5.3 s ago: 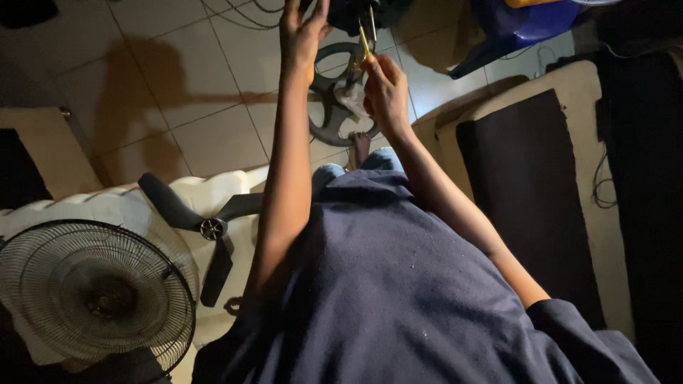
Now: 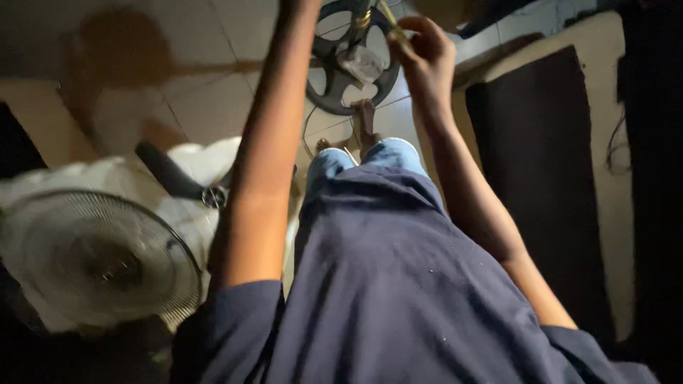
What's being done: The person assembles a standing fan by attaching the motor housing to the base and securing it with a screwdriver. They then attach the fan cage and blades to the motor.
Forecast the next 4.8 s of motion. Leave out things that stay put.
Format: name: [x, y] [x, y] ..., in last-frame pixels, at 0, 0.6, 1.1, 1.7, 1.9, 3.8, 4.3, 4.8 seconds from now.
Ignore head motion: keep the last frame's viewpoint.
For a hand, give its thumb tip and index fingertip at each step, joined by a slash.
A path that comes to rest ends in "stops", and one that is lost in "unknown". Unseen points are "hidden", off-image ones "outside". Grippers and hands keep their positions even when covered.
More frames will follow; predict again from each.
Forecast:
yellow-handled screwdriver: [395, 28] [240, 155] [207, 207] [191, 208] [199, 203] hidden hidden hidden
left hand: outside [221, 182]/[214, 176] [142, 242]/[141, 245] [148, 227]/[149, 232] [142, 232]/[148, 235] outside outside outside
right hand: [392, 36]/[397, 25] [246, 162]/[231, 159] [213, 214]/[215, 208] [195, 217]/[197, 211] [201, 211]/[202, 207] unknown

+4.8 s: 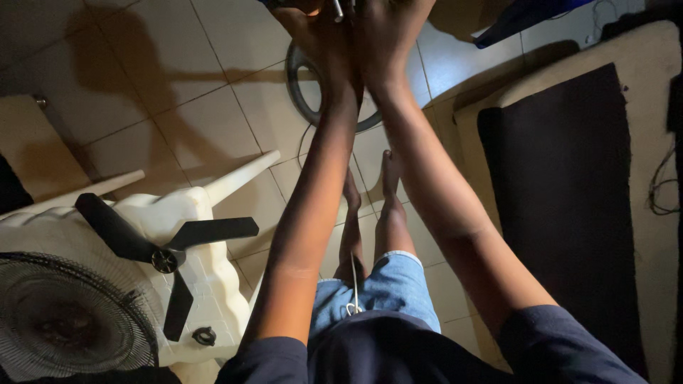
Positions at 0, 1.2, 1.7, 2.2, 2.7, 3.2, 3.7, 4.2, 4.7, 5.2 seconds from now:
yellow-handled screwdriver: hidden [387, 4] [391, 7] [394, 12] [388, 16] [381, 9] [375, 6] [371, 3] [371, 4] [373, 9]
left hand: outside outside outside outside outside outside outside/[297, 8] outside/[296, 8] outside/[287, 5] outside/[288, 7]

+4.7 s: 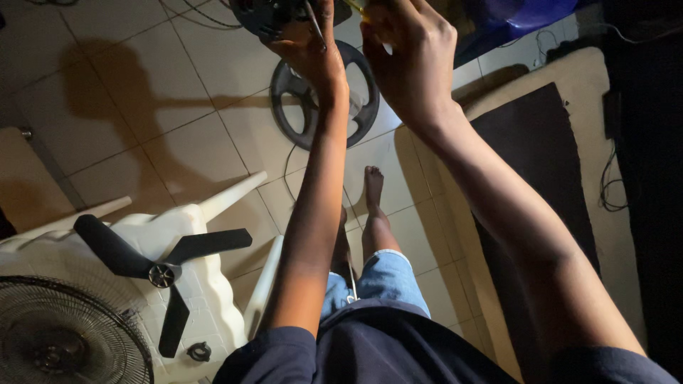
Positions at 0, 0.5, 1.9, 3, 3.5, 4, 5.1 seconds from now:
right hand: [372, 27]/[375, 11] [372, 29]/[377, 8] [370, 29]/[380, 6] [361, 29]/outside [367, 22]/outside [369, 24]/[374, 9] [375, 21]/[381, 4]

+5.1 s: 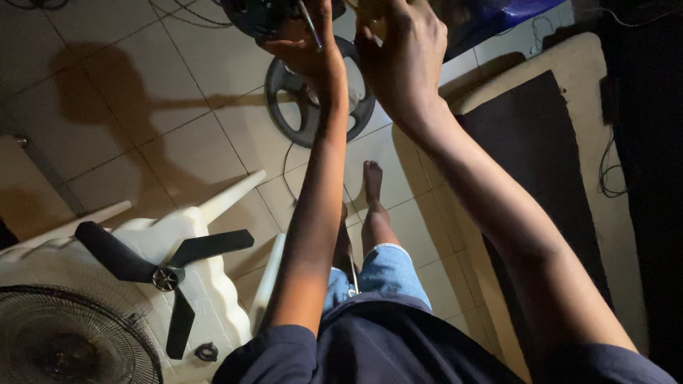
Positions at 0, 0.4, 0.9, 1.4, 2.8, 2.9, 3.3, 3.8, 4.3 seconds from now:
yellow-handled screwdriver: [368, 16] [364, 20] [376, 19] [367, 4] [366, 2] [363, 3] [353, 11] [309, 206] [256, 299]
left hand: [327, 6]/[279, 26] [331, 9]/[286, 23] [337, 11]/[297, 23] [340, 7]/[290, 12] [345, 7]/[293, 8] [347, 11]/[288, 9] [341, 21]/[297, 17] [255, 199]/[242, 186] outside
right hand: [366, 21]/[372, 5] [360, 26]/[373, 5] [374, 20]/[378, 2] [369, 14]/[372, 5] outside/[371, 10] outside/[370, 13] [370, 13]/[362, 25] [319, 216]/[314, 220] [261, 307]/[266, 301]

